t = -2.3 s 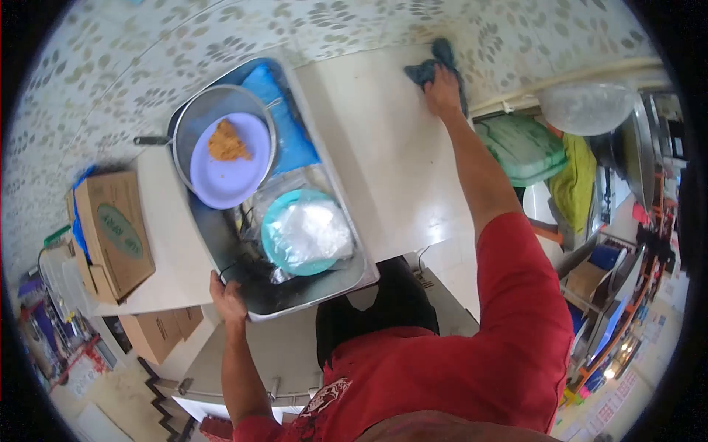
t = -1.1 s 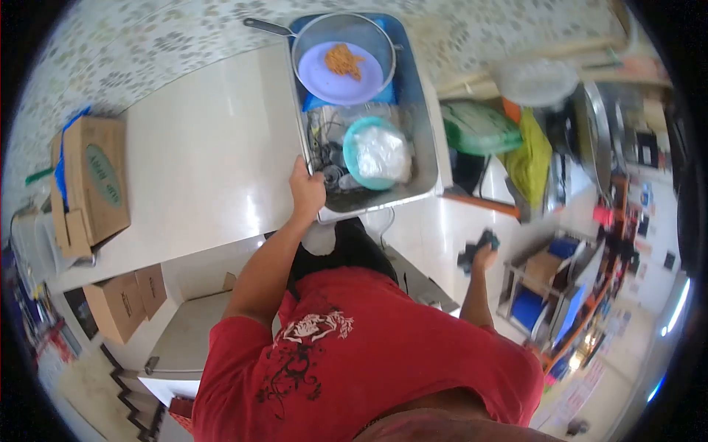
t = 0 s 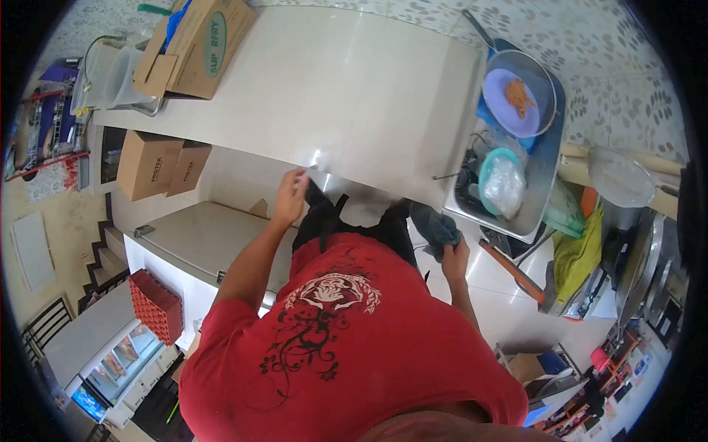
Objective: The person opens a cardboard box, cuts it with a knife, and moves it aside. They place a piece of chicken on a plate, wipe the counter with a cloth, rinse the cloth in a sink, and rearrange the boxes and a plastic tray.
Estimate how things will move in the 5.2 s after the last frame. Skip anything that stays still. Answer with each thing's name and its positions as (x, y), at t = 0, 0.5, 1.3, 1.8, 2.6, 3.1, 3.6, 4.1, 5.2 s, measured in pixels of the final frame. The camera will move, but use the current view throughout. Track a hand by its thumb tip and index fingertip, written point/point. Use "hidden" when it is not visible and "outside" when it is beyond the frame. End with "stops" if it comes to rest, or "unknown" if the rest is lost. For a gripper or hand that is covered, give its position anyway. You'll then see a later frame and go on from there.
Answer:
blue-green cleaning cloth: (435, 228) (259, 115) (262, 54) (440, 87) (383, 297) (456, 382) (471, 412) hidden (409, 434)
left hand: (306, 178)/(304, 170) (187, 201)/(193, 199) (170, 218)/(177, 218) (186, 241)/(195, 243) (237, 141)/(250, 142) (479, 317)/(475, 311) (549, 355)/(541, 353) (541, 407)/(532, 405) outside
right hand: (446, 242)/(445, 231) (252, 136)/(250, 116) (252, 67)/(245, 54) (430, 88)/(447, 78) (395, 315)/(397, 307) (455, 397)/(461, 390) (466, 422)/(469, 419) (431, 400)/(428, 397) (408, 435)/(410, 432)

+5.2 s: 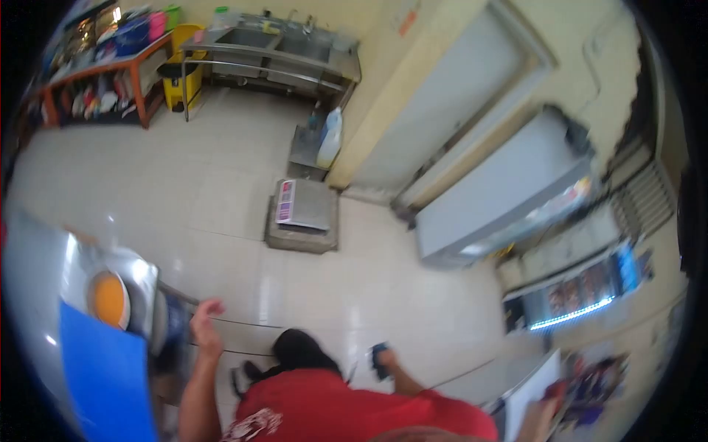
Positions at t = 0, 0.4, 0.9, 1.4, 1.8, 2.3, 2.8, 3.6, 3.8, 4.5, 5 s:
blue-green cleaning cloth: (379, 360) (328, 272) (303, 167) (337, 77) (347, 66) (294, 42) (296, 45) (294, 51) stops
left hand: (202, 317)/(218, 306) (189, 200)/(196, 211) (162, 121)/(165, 131) (201, 70)/(201, 79) (194, 66)/(191, 78) (290, 35)/(289, 38) (298, 45)/(296, 47) (296, 49)/(292, 51) (291, 46)/(289, 46) (294, 38)/(291, 39) (306, 39)/(306, 36)
right hand: (371, 344)/(366, 350) (337, 263)/(338, 269) (307, 161)/(307, 165) (342, 74)/(345, 77) (339, 63)/(344, 64) (297, 45)/(294, 48) (299, 33)/(305, 28) (295, 52)/(297, 50) (295, 53)/(295, 51) (298, 51)/(297, 52) (299, 49)/(296, 50)

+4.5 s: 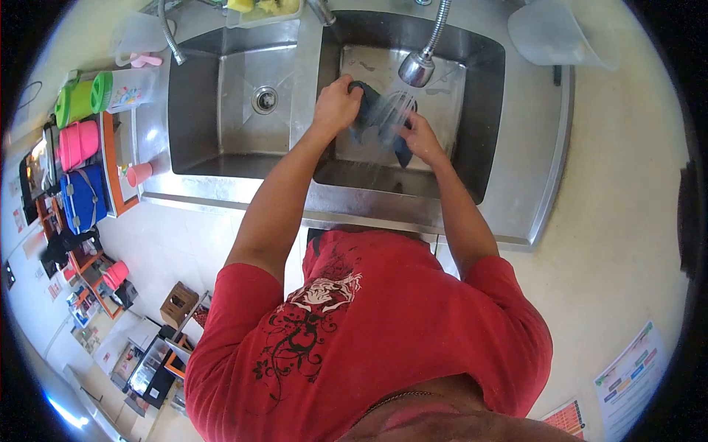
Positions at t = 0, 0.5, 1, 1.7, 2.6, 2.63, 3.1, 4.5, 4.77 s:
blue-green cleaning cloth: (381, 115) (388, 135) (410, 110) (388, 114) (375, 129) (370, 126) (395, 143) (387, 110) (407, 141)
flexible chrome faucet with spray head: (416, 69) (433, 68) (426, 69) stops
left hand: (361, 88)/(353, 83) (414, 86)/(415, 50) (401, 105)/(403, 102) (373, 119)/(364, 113) (354, 117)/(347, 116) (356, 118)/(349, 119) (392, 121)/(387, 124) (379, 110)/(379, 119) (416, 127)/(409, 126)
right hand: (393, 124)/(391, 109) (393, 120)/(386, 113) (418, 120)/(420, 98) (406, 117)/(400, 108) (388, 128)/(383, 128) (383, 129)/(378, 130) (393, 124)/(387, 128) (375, 128)/(371, 129) (400, 147)/(409, 145)

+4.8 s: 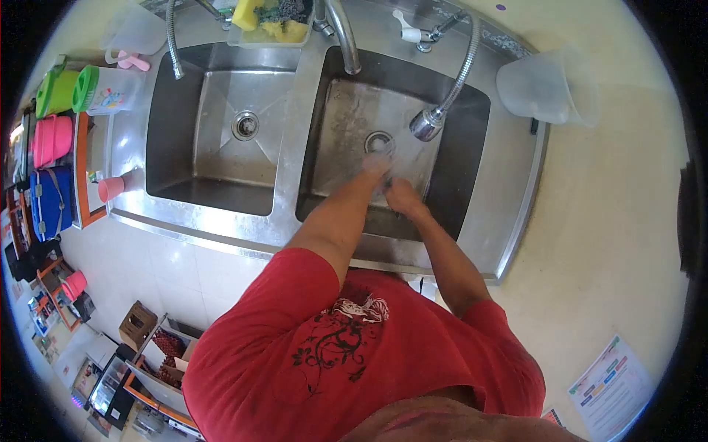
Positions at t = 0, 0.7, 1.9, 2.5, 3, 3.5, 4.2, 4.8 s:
blue-green cleaning cloth: (386, 182) (388, 194) (380, 191) (367, 176) (373, 190) (364, 159) (284, 222) (246, 403)
left hand: (393, 168)/(386, 167) (400, 176)/(390, 157) (366, 172)/(378, 155) (359, 183)/(356, 182) (351, 186)/(366, 169) (366, 177)/(359, 181) (304, 252)/(287, 230) (254, 408)/(251, 398)
right hand: (381, 190)/(389, 187) (392, 164)/(375, 171) (367, 177)/(367, 179) (369, 185)/(375, 175) (366, 194)/(366, 197) (376, 156)/(373, 143) (440, 41)/(422, 27) (212, 311)/(205, 307)

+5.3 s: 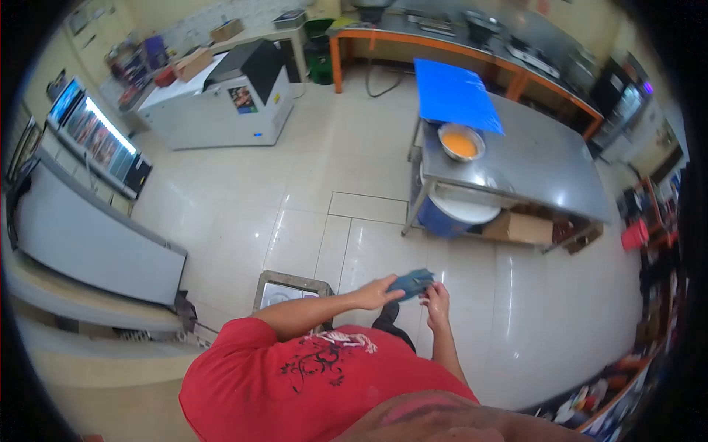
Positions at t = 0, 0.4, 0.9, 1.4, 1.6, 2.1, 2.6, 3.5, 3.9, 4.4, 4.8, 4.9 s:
blue-green cleaning cloth: (412, 284) (337, 167) (332, 95) (330, 47) (318, 42) (304, 26) (276, 17) (250, 31) (248, 33) (266, 28) (239, 37) (238, 36)
left hand: (404, 293)/(397, 285) (325, 171)/(324, 178) (324, 111)/(323, 117) (324, 48)/(323, 46) (316, 42)/(314, 43) (302, 33)/(302, 34) (273, 24)/(272, 24) (252, 32)/(253, 29) (251, 33)/(250, 31) (267, 27)/(270, 25) (241, 37)/(239, 36) (242, 37)/(238, 35)
right hand: (428, 285)/(426, 286) (355, 145)/(358, 145) (339, 74)/(340, 75) (325, 45)/(325, 45) (318, 38)/(317, 37) (304, 17)/(305, 17) (283, 10)/(284, 10) (258, 23)/(258, 23) (271, 27)/(273, 28) (263, 29)/(265, 30) (269, 33)/(271, 36) (270, 33)/(272, 35)

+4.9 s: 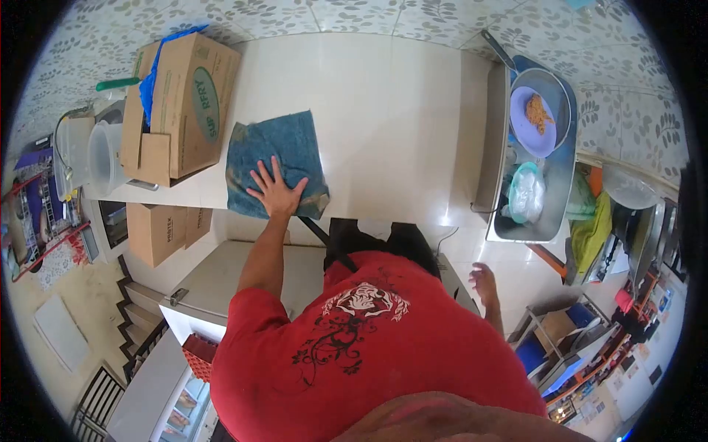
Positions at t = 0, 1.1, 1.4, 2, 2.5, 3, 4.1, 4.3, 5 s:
blue-green cleaning cloth: (277, 166) (302, 167) (262, 138) (427, 191) (270, 189) (431, 189) (212, 173) (205, 178) (197, 180)
cardboard box with green logo and blue liner: (179, 108) (179, 108) (179, 108) (179, 108) (179, 108) (179, 108) (179, 108) (179, 108) (206, 103)
left hand: (300, 175)/(267, 155) (323, 170)/(306, 144) (294, 113)/(260, 111) (435, 221)/(451, 200) (298, 206)/(298, 183) (452, 212)/(462, 197) (184, 180)/(173, 180) (158, 188)/(151, 188) (156, 160)/(151, 151)
right hand: (474, 275)/(473, 266) (487, 288)/(486, 282) (484, 279)/(482, 274) (472, 293)/(471, 290) (467, 277)/(465, 272) (469, 289)/(468, 284) (155, 155)/(143, 143) (148, 108)/(141, 84) (230, 61)/(258, 48)

